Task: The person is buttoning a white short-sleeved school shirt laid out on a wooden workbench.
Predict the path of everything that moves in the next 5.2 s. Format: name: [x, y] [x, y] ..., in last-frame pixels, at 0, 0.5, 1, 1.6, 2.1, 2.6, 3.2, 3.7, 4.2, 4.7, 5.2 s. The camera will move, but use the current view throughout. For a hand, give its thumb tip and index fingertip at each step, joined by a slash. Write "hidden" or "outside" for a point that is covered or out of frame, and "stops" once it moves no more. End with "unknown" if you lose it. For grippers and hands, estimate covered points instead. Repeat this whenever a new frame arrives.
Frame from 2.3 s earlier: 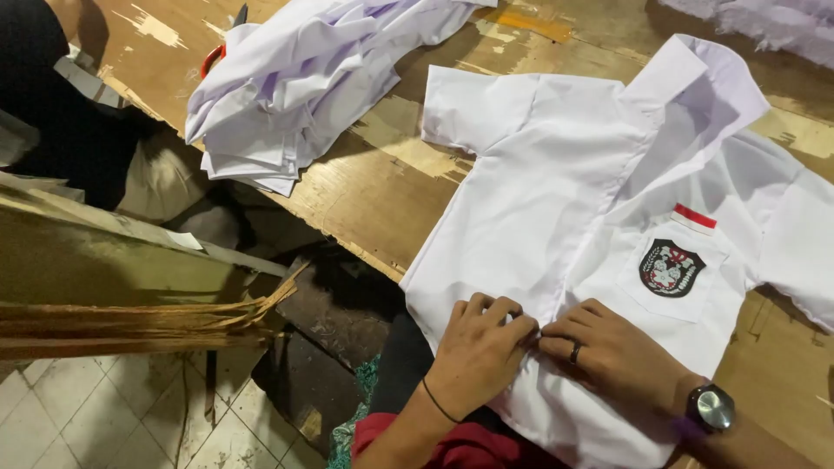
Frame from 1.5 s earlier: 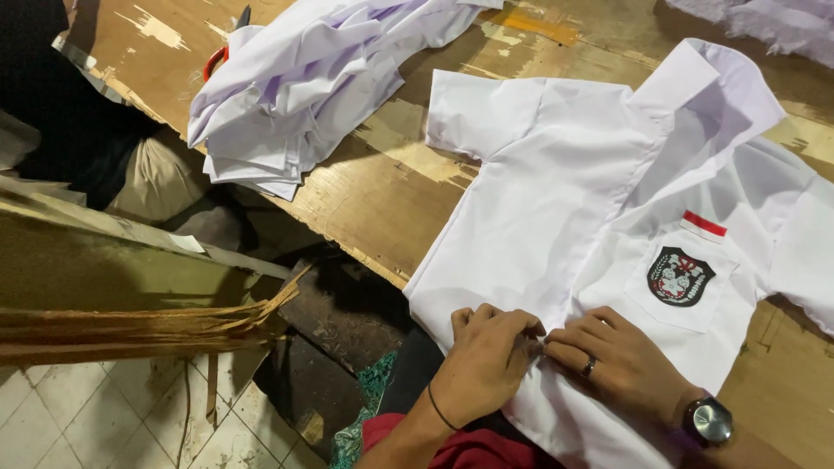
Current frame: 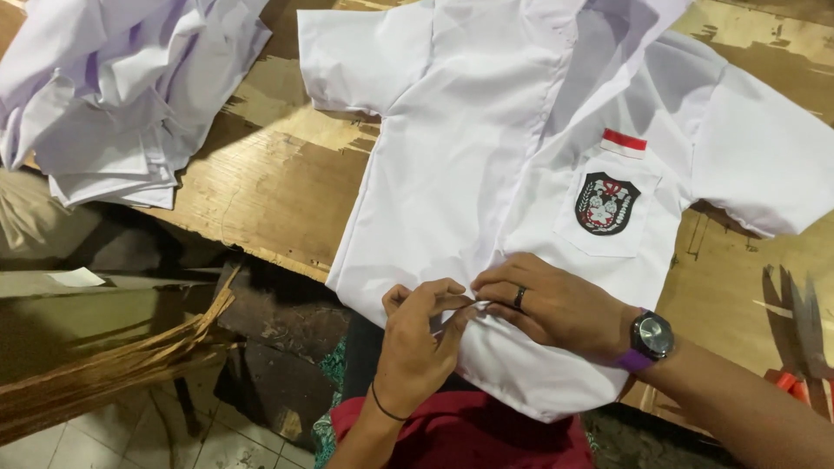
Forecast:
left hand: [474, 312]/[463, 292] [473, 320]/[475, 302] [471, 312]/[474, 307] [479, 315]/[481, 313] [475, 319]/[480, 311] [479, 304]/[475, 285] [474, 307]/[474, 303] [493, 322]/[480, 306] [471, 307]/[474, 302] stops
right hand: [488, 313]/[473, 296] [490, 315]/[478, 298] [487, 321]/[484, 297] [487, 319]/[481, 310] [497, 326]/[490, 319] [498, 316]/[485, 306] [493, 311]/[481, 292] stops

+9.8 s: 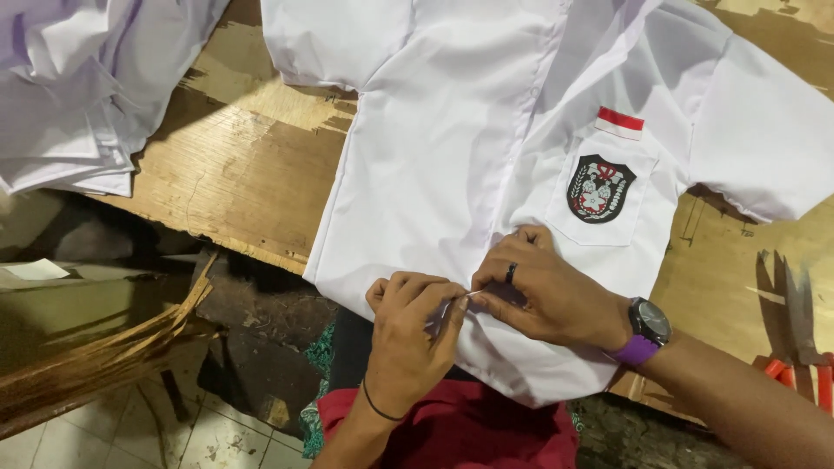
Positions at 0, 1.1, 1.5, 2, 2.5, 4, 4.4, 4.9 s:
left hand: [466, 300]/[466, 298] [461, 298]/[466, 299] [461, 300]/[469, 299] [463, 302]/[464, 304] [465, 303]/[465, 303] [463, 305]/[468, 302] [466, 303]/[465, 307] [461, 329]/[460, 306]

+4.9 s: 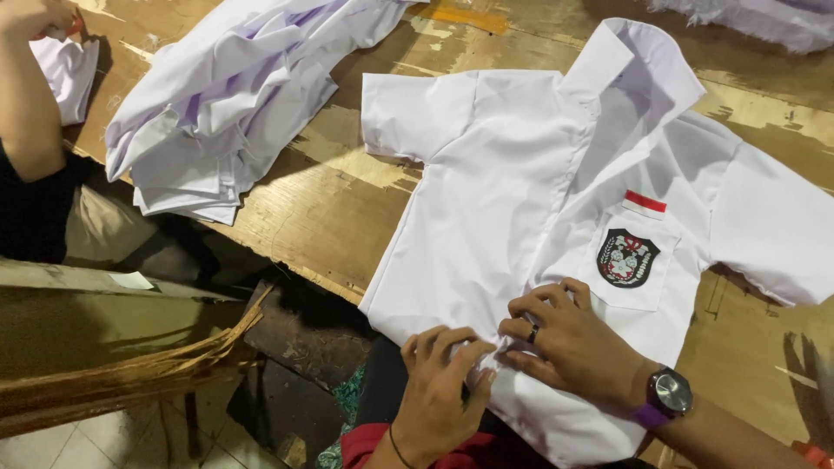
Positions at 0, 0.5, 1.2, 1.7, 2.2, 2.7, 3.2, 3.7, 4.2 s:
white short-sleeved school shirt with chest badge: [547, 232] [548, 234] [542, 235] [544, 240] [548, 245] [547, 242] [546, 239] [533, 245] [544, 249]
left hand: [491, 370]/[492, 349] [463, 390]/[466, 394] [462, 422]/[449, 444] [466, 435]/[471, 432] [458, 435]/[464, 425] [465, 428]/[475, 446] [366, 393]/[387, 365] [471, 422]/[466, 382] [488, 433]/[476, 407]
right hand: [503, 358]/[506, 335] [515, 339]/[507, 330] [495, 331]/[510, 316] [515, 281]/[555, 260] [537, 185]/[587, 207] [563, 151]/[577, 128] [578, 118]/[580, 124] [514, 235]/[512, 212] [529, 223]/[536, 185]

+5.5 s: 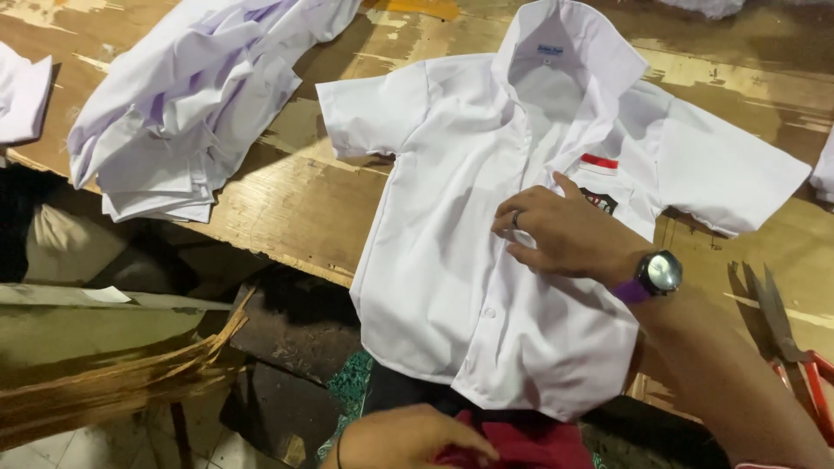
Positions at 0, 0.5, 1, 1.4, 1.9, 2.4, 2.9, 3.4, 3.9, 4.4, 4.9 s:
left hand: outside/[495, 460] [502, 240]/[511, 230] [487, 236]/[507, 237] [487, 225]/[506, 233] [498, 237]/[511, 224] [490, 243]/[510, 225] [490, 233]/[504, 234] [505, 226]/[498, 234] [502, 224]/[500, 237] [499, 241]/[516, 223] [496, 239]/[516, 220]
right hand: [510, 248]/[502, 236] [551, 250]/[535, 240] [525, 250]/[526, 241] [514, 245]/[520, 238] [521, 243]/[525, 238] [523, 255]/[521, 245] [524, 249]/[523, 246] [521, 235]/[518, 234] [517, 235]/[517, 231] [522, 239]/[522, 240] [527, 250]/[523, 244]

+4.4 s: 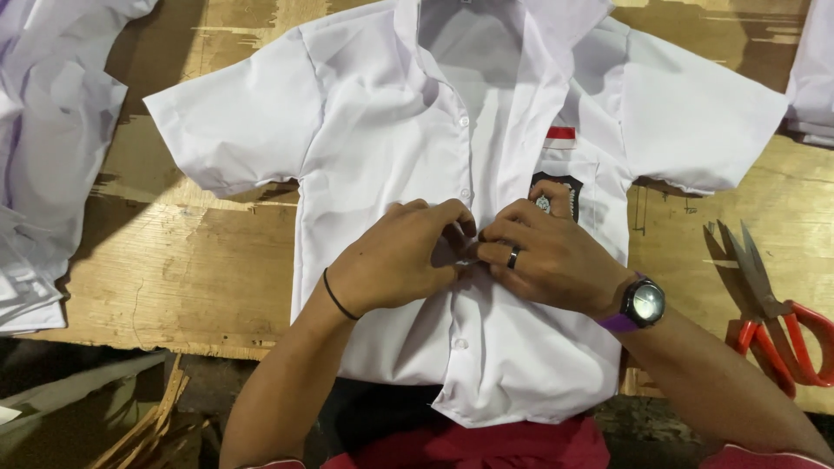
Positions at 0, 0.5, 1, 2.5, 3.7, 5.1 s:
left hand: [457, 273]/[472, 239] [452, 268]/[471, 234] [454, 263]/[467, 237] [460, 266]/[470, 255] [482, 265]/[473, 269] [445, 248]/[459, 238]
right hand: [482, 254]/[483, 256] [489, 257]/[483, 250] [484, 256]/[483, 252] [495, 257]/[486, 253] [502, 252]/[495, 271] [501, 277]/[494, 272]

